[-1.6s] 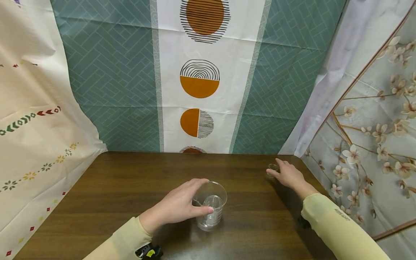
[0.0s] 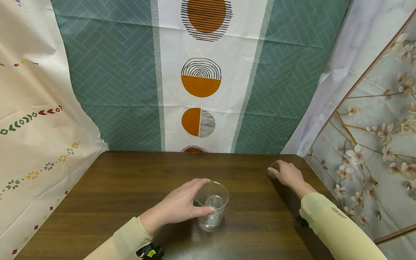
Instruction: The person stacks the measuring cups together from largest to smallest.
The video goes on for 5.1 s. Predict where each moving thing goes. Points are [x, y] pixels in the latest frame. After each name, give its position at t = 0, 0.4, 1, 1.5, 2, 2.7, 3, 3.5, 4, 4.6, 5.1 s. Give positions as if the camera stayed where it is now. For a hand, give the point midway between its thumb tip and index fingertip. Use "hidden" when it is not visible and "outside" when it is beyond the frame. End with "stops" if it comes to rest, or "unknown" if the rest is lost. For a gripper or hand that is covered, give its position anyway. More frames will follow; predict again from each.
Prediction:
small clear glass measuring cup: [274, 171] [274, 171] [275, 171] [273, 171] [269, 170] [258, 170] [253, 171] [244, 173] [237, 176] [229, 181] [223, 188]
right hand: [271, 166] [273, 167] [273, 167] [273, 167] [268, 167] [256, 167] [250, 169] [241, 171] [234, 175] [226, 180] [218, 188]

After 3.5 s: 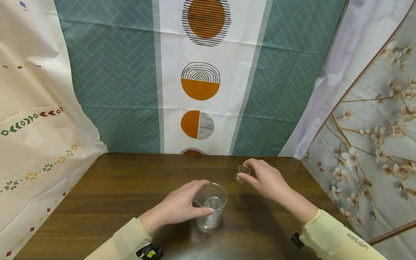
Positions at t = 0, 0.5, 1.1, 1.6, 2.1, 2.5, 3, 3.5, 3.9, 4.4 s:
small clear glass measuring cup: [242, 174] [236, 177] [228, 182] [222, 189] [218, 194] [215, 196] [215, 198] [214, 201] [213, 202] [212, 205]
right hand: [240, 173] [233, 175] [225, 181] [217, 188] [212, 194] [211, 197] [210, 198] [210, 201] [212, 203] [213, 206]

